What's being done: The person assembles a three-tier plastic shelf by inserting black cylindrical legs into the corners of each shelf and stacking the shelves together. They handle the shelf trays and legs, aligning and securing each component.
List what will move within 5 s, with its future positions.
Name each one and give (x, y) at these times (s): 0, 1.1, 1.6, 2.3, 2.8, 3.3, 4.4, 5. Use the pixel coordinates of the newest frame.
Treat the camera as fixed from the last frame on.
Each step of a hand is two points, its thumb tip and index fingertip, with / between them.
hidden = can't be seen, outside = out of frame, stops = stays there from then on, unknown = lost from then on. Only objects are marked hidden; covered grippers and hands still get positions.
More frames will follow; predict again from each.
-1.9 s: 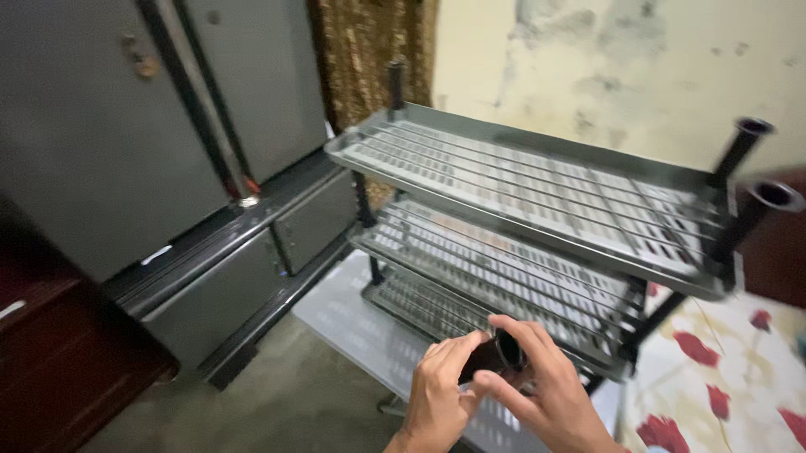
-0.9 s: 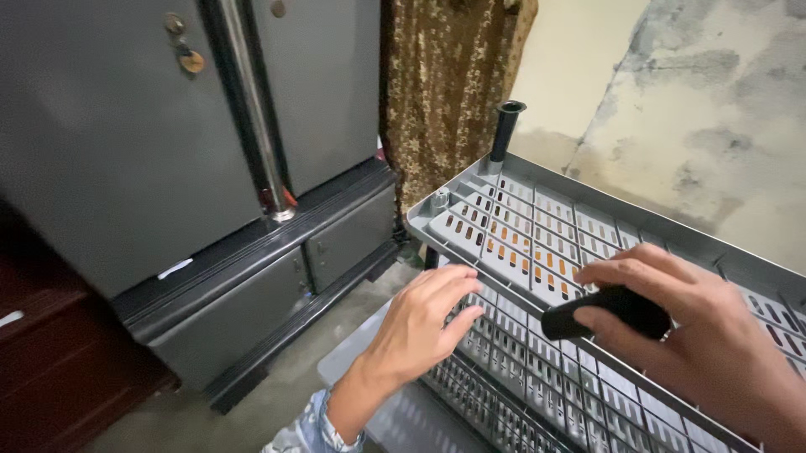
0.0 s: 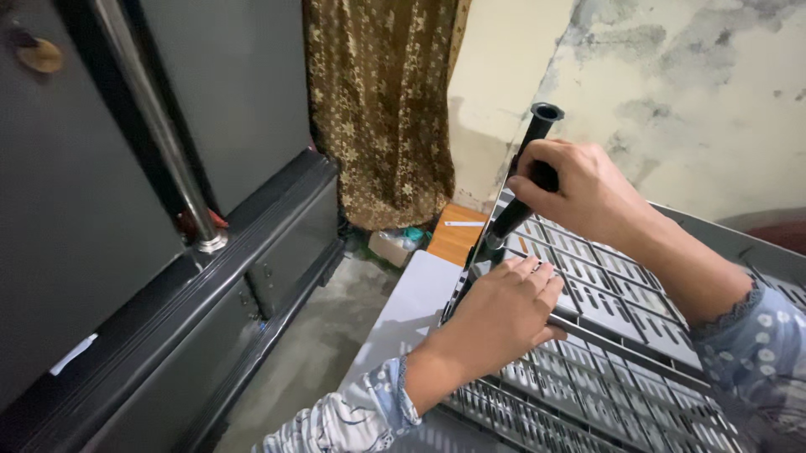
black cylindrical plastic leg: (520, 206) (503, 222) (496, 228) (495, 223) (497, 197) stops
grey three-tier plastic shelf rack: (617, 333) (617, 333) (617, 333) (617, 333) (617, 333) (617, 333) (624, 333) (588, 335)
left hand: (559, 343)/(554, 281) (561, 335)/(556, 272) (559, 338)/(551, 278) (556, 329)/(555, 271) (550, 327)/(549, 267) (718, 435)/(747, 376) (761, 368)/(805, 342) (760, 369)/(799, 342)
right hand: (517, 188)/(527, 180) (482, 190)/(504, 186) (470, 178)/(479, 174) (467, 172)/(476, 138) (694, 341)/(684, 321) outside (672, 445)/(658, 445) (663, 421)/(658, 420)

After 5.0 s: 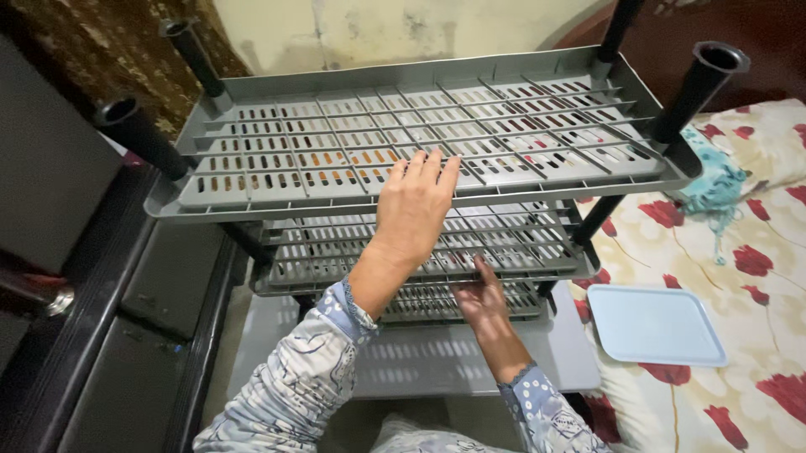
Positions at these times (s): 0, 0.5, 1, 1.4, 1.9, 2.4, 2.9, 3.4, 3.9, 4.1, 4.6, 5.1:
black cylindrical plastic leg: (144, 138) (110, 137) (33, 176) (33, 204) (94, 268) (186, 296) (266, 329) (350, 336) hidden hidden hidden hidden
grey three-tier plastic shelf rack: (422, 220) (432, 204) (421, 180) (418, 166) (392, 158) (395, 124) (380, 143) (347, 122) (367, 175) (378, 183) (377, 193) (390, 206)
left hand: (440, 190)/(452, 154) (397, 170)/(411, 127) (310, 150)/(310, 94) (254, 142)/(243, 91) (186, 159)/(165, 125) (223, 192)/(218, 189) (259, 234)/(256, 223) (305, 269)/(307, 260) (356, 319)/(343, 290) (370, 331)/(358, 298) (350, 308)/(367, 291) (379, 316)/(381, 306)
right hand: (480, 261)/(478, 262) (469, 244)/(466, 243) (449, 213)/(441, 206) (433, 196)/(435, 193) (396, 175)/(411, 146) (368, 139)/(376, 125) (323, 139)/(327, 118) (289, 158)/(270, 120) (272, 204)/(258, 175) (271, 217)/(261, 191) (279, 244)/(258, 215) (289, 270)/(274, 235)

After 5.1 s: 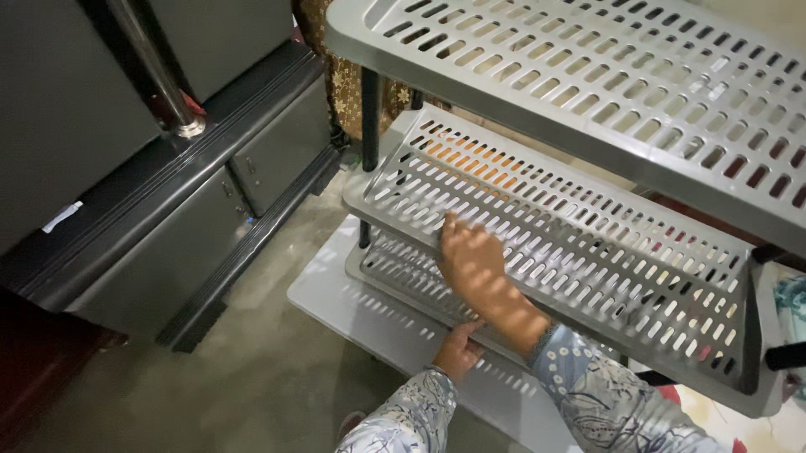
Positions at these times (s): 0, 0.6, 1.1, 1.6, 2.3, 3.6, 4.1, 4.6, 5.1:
grey three-tier plastic shelf rack: (560, 233) (566, 224) (572, 235) (572, 235) (588, 237) (395, 195) (390, 250) (385, 278) (366, 286)
left hand: (479, 319)/(483, 310) (470, 312)/(481, 311) (446, 315)/(453, 311) (458, 242)/(463, 239) (464, 247)/(471, 235) (325, 296)/(311, 274) (393, 376)/(356, 361) (398, 391)/(369, 385) (382, 389)/(371, 389)
right hand: (451, 250)/(453, 212) (441, 265)/(459, 209) (471, 292)/(499, 241) (606, 333)/(587, 328) (632, 328)/(629, 310) (486, 237)/(477, 226) (469, 235)/(455, 237) (455, 266)/(446, 269) (438, 285)/(432, 282)

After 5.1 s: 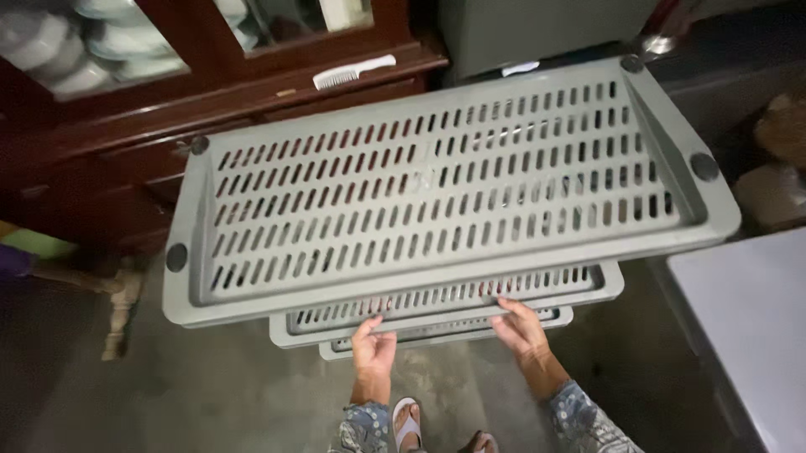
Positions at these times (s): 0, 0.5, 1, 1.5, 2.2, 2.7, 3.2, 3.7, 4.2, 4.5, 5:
grey three-tier plastic shelf rack: (441, 239) (446, 237) (459, 231) (452, 251) (426, 257) (408, 247) stops
left hand: (376, 313)/(374, 306) (372, 312)/(373, 306) (368, 300)/(376, 284) (360, 307)/(368, 296) (354, 311)/(361, 303) (332, 324)/(340, 319) (320, 322)/(339, 306) (351, 373)/(370, 365) (368, 407)/(381, 397) (388, 401)/(398, 389) (401, 333)/(404, 328)
right hand: (498, 301)/(498, 294) (499, 293)/(496, 286) (500, 306)/(503, 287) (496, 301)/(493, 292) (455, 289)/(447, 285) (423, 309)/(419, 312) (410, 310)/(404, 307) (443, 345)/(432, 339) (455, 385)/(442, 383) (456, 372)/(442, 364) (479, 309)/(460, 300)

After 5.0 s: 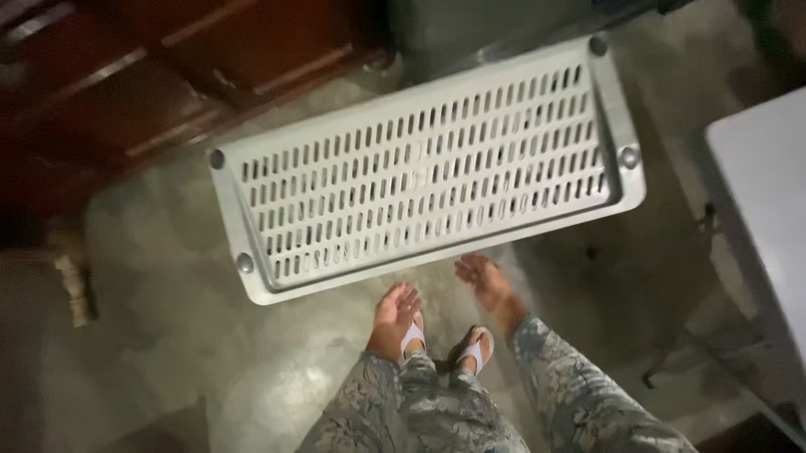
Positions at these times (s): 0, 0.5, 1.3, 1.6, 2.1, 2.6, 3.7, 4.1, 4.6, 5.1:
grey three-tier plastic shelf rack: (426, 176) (448, 169) (431, 184) (419, 177) (419, 136) (441, 42) (787, 131) outside outside outside
left hand: (403, 274)/(405, 267) (396, 242)/(401, 236) (382, 272)/(384, 268) (379, 280)/(379, 278) (380, 245)/(373, 245) (379, 155)/(376, 141) (586, 106)/(590, 104) (671, 198)/(677, 192) (716, 261)/(732, 260) (649, 297)/(688, 295)
right hand: (478, 245)/(458, 237) (508, 214)/(500, 204) (512, 237)/(507, 230) (506, 249)/(502, 244) (518, 194)/(519, 192) (576, 133)/(577, 132) (745, 315)/(743, 317) (717, 416)/(787, 433) outside outside

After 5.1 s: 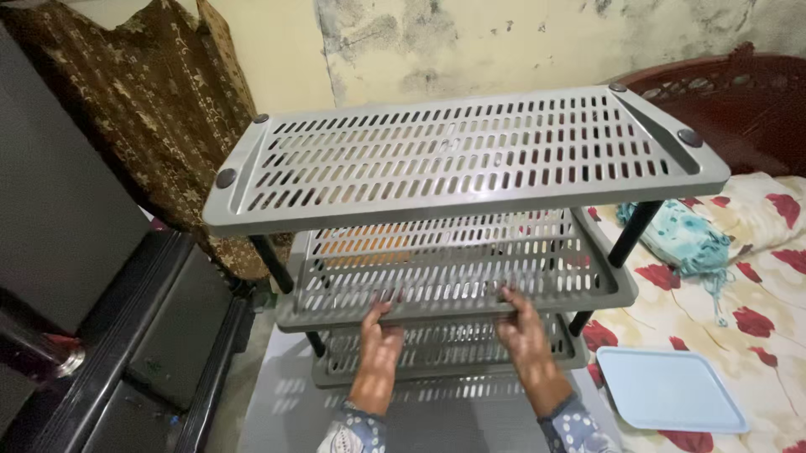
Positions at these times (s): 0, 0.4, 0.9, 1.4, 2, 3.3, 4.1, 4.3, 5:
grey three-tier plastic shelf rack: (451, 252) (452, 255) (444, 258) (446, 249) (452, 233) (409, 193) (423, 217) (418, 220) (411, 249)
left hand: (391, 335)/(391, 316) (402, 344)/(400, 322) (487, 268)/(489, 252) (484, 195)/(491, 188) (436, 165)/(436, 151) (246, 220)/(238, 224) (323, 295)/(316, 287) (346, 312)/(335, 305) (350, 343)/(345, 339)
right hand: (509, 328)/(506, 297) (506, 325)/(503, 307) (512, 300)/(508, 297) (508, 291)/(506, 288) (501, 264)/(494, 258) (408, 177)/(406, 144) (385, 214)/(380, 160) (384, 231)/(373, 181) (334, 279)/(317, 235)

